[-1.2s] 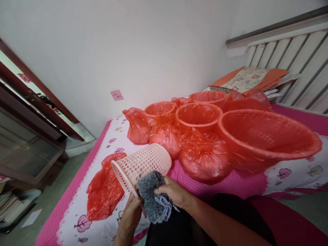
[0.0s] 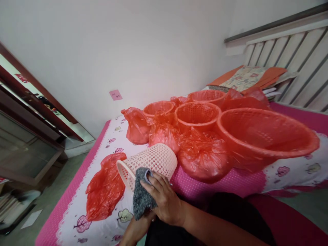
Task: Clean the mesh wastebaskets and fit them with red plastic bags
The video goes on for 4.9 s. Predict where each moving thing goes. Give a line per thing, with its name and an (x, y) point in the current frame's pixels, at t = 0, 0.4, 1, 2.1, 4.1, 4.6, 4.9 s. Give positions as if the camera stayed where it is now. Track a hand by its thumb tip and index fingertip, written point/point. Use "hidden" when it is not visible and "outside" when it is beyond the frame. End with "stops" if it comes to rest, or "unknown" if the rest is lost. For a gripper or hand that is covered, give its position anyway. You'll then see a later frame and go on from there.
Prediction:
gray cleaning cloth: (143, 192) (148, 185) (161, 162) hidden (163, 199) (143, 195) (144, 195)
right hand: (145, 207)/(140, 183) (150, 196)/(144, 176) (166, 172)/(160, 157) unknown

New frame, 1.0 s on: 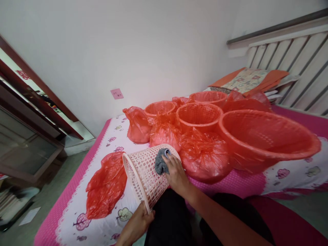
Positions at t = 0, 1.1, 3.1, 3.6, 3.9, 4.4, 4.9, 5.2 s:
gray cleaning cloth: (162, 161) hidden (164, 197) (145, 193) (145, 193) (149, 179) (169, 154) (176, 154)
left hand: (158, 210)/(160, 197) (153, 190)/(150, 173) (152, 188)/(151, 176) unknown

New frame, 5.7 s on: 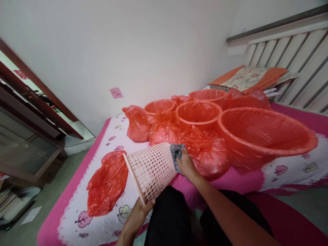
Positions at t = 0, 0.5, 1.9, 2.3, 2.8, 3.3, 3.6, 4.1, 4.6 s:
gray cleaning cloth: (177, 155) (174, 156) (152, 189) (164, 168) (149, 186) (152, 176) (157, 167) (173, 152) (182, 159)
left hand: (157, 197)/(158, 189) (154, 192)/(154, 180) (146, 193)/(149, 182) (152, 187)/(149, 170) (156, 186)/(157, 179) (164, 211)/(168, 197) (158, 212)/(160, 201) (156, 206)/(158, 198) (158, 204)/(158, 193)
right hand: (177, 156)/(174, 148) (175, 159)/(172, 150) (158, 194)/(152, 194) (166, 172)/(161, 168) (153, 191)/(139, 182) (154, 186)/(148, 168) (162, 175)/(154, 159) (176, 158)/(171, 147) (183, 155)/(181, 152)

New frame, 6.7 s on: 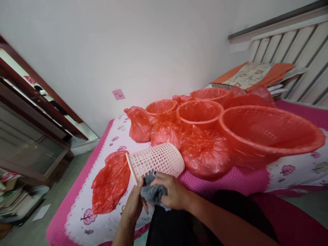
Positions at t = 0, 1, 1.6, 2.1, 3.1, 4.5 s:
gray cleaning cloth: (154, 191) (153, 185) (152, 181) (164, 161) (183, 161) (176, 172)
left hand: (142, 176)/(153, 176) (163, 202)/(166, 192) (160, 204)/(164, 197) (160, 203)/(162, 198) (160, 202)/(161, 195) (151, 179)/(149, 174)
right hand: (156, 197)/(150, 192) (155, 187)/(147, 181) (155, 187)/(148, 174) (170, 169)/(162, 156) (183, 157)/(182, 153) (175, 167)/(172, 161)

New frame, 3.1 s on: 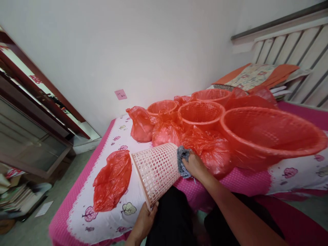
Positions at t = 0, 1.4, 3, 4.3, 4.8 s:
gray cleaning cloth: (183, 161) (176, 172) (154, 179) (179, 156) (180, 167)
left hand: (160, 201)/(161, 194) (152, 178)/(150, 173) (165, 198)/(167, 194) (151, 190)/(154, 190) (147, 185)/(150, 188)
right hand: (184, 157)/(183, 153) (176, 167)/(173, 161) (154, 187)/(149, 171) (179, 155)/(175, 148) (178, 162)/(176, 161)

